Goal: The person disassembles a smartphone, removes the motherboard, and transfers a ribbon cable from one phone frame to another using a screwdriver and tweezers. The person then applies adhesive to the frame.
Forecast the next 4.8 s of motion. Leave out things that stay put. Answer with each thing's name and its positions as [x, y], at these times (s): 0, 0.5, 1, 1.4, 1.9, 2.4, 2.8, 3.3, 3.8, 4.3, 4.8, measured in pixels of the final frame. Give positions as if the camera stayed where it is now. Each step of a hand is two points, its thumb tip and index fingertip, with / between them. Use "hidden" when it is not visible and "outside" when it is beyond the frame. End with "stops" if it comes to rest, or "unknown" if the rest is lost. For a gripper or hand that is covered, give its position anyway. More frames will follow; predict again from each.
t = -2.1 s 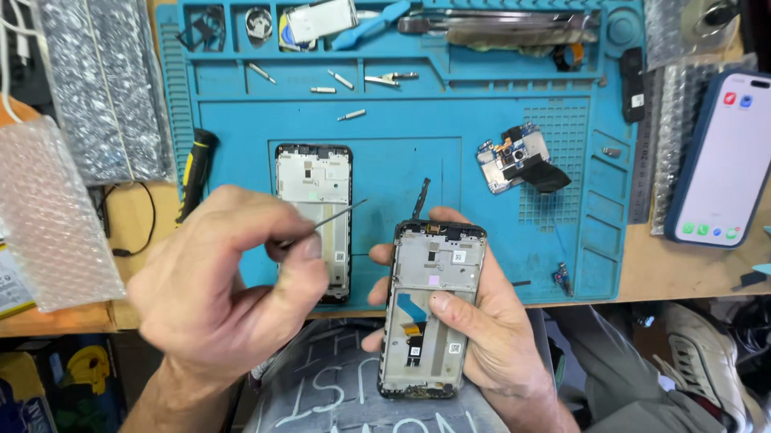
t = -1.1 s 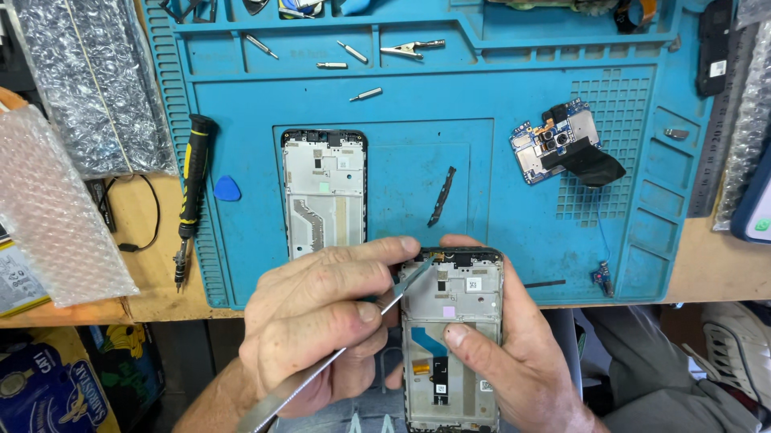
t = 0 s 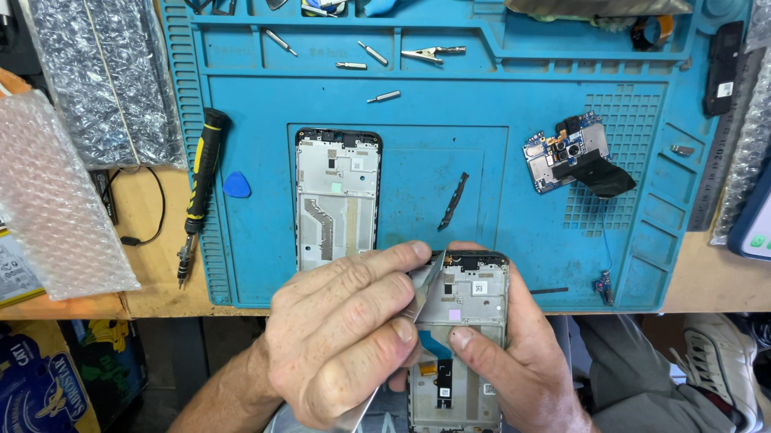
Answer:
metal scalpel: [388, 358] [269, 321] [269, 305] [289, 284] [310, 272] [331, 261] [313, 272] [306, 277] [303, 288] [311, 287] [326, 296]
left hand: [409, 339]/[391, 332] [279, 333]/[292, 312] [276, 317]/[295, 297] [289, 285]/[304, 271] [310, 265]/[321, 255] [341, 250]/[344, 242] [311, 263]/[323, 254] [304, 272]/[316, 253] [302, 289]/[323, 272] [321, 293]/[330, 276] [332, 302]/[345, 284]
right hand: [457, 329]/[455, 253] [457, 362]/[472, 316] [462, 347]/[478, 332] [456, 347]/[470, 332] [456, 347]/[470, 333] [456, 347]/[473, 333] [459, 349]/[474, 335] [456, 346]/[476, 336] [454, 350]/[464, 340] [454, 352]/[460, 339] [455, 356]/[458, 344]

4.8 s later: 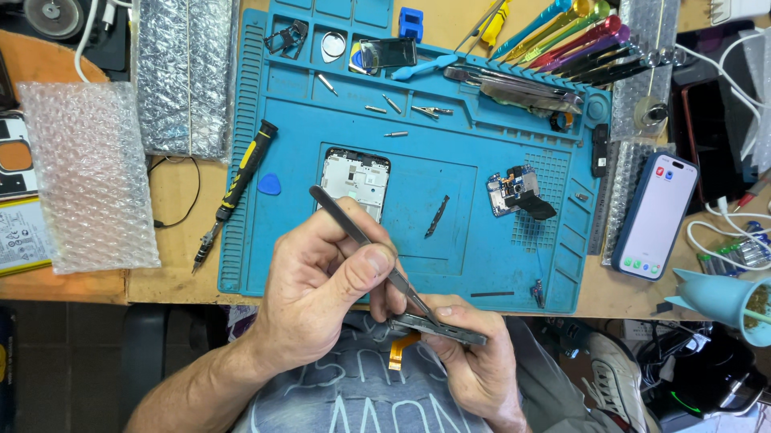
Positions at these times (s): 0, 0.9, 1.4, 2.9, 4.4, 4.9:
phone frame with orange ribbon cable: [438, 330] [435, 341] [454, 332] [446, 334] [458, 337] [450, 336]
metal scalpel: [373, 254] [407, 250] [418, 390] [425, 382] [422, 401] [361, 379]
left hand: [383, 254]/[384, 249] [419, 242]/[412, 249] [414, 412]/[406, 400] [422, 396]/[404, 397] [427, 414]/[404, 416] [399, 426]/[429, 376]
right hand: [438, 334]/[445, 317] [431, 347]/[436, 323] [444, 338]/[433, 301] [429, 349]/[415, 292] [450, 335]/[455, 279] [447, 332]/[455, 278]

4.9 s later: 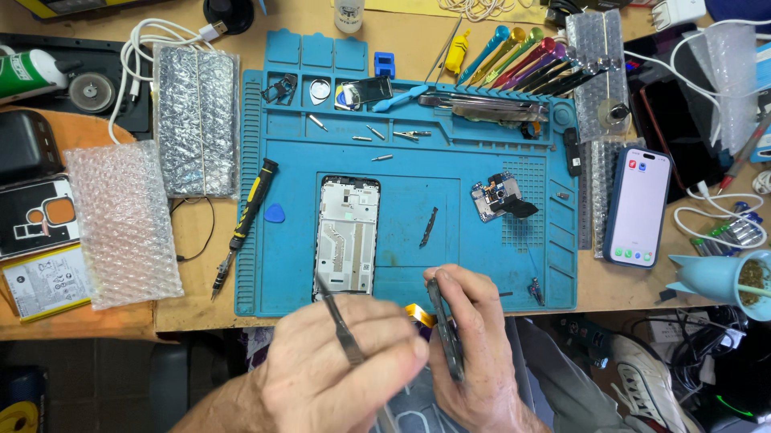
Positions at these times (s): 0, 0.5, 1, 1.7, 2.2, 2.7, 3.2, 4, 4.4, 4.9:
phone frame with orange ribbon cable: [445, 328] [433, 334] [432, 339] [447, 330] [450, 351] [451, 357] [447, 356] [440, 356] [446, 358] [439, 360]
metal scalpel: [355, 356] [378, 322] [376, 307] [354, 289] [352, 341] [365, 352] [373, 345] [352, 268] [414, 349] [370, 349]
left hand: [388, 387]/[417, 352] [415, 326]/[419, 314] [407, 306]/[406, 316] [401, 282]/[395, 285] [360, 362]/[423, 312] [408, 346]/[426, 326] [416, 323]/[429, 313] [391, 271]/[413, 288] [440, 355]/[434, 333] [427, 325]/[424, 320]
right hand: [443, 327]/[441, 275] [433, 325]/[434, 278] [427, 327]/[422, 280] [436, 336]/[409, 287] [456, 347]/[429, 289] [463, 343]/[429, 283] [455, 341]/[428, 284] [442, 346]/[415, 303] [440, 342]/[426, 308] [440, 345]/[429, 319]

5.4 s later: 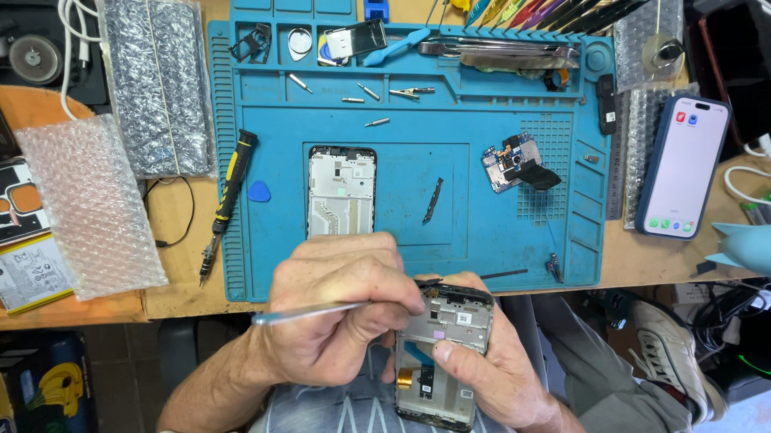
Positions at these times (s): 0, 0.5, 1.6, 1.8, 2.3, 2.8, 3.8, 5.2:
phone frame with orange ribbon cable: [441, 355] [453, 338] [482, 252] [480, 249] [478, 252] [480, 248] [477, 255] [479, 262]
metal scalpel: [337, 308] [301, 226] [398, 162] stops
translucent squeeze bottle with nozzle: hidden hidden outside [344, 57] [396, 176] [408, 170] [388, 180] outside
left hand: [398, 308]/[419, 309] [352, 227]/[382, 223] outside [363, 58]/[362, 3] [373, 176]/[396, 145] [388, 152]/[404, 142] [365, 189]/[392, 153] [334, 31]/outside
right hand: [444, 346]/[433, 297] [458, 317]/[424, 281] [486, 229]/[478, 182] [482, 228]/[476, 182] [482, 227]/[474, 178] [484, 226]/[477, 179] [479, 230]/[470, 190] [482, 239]/[475, 187]

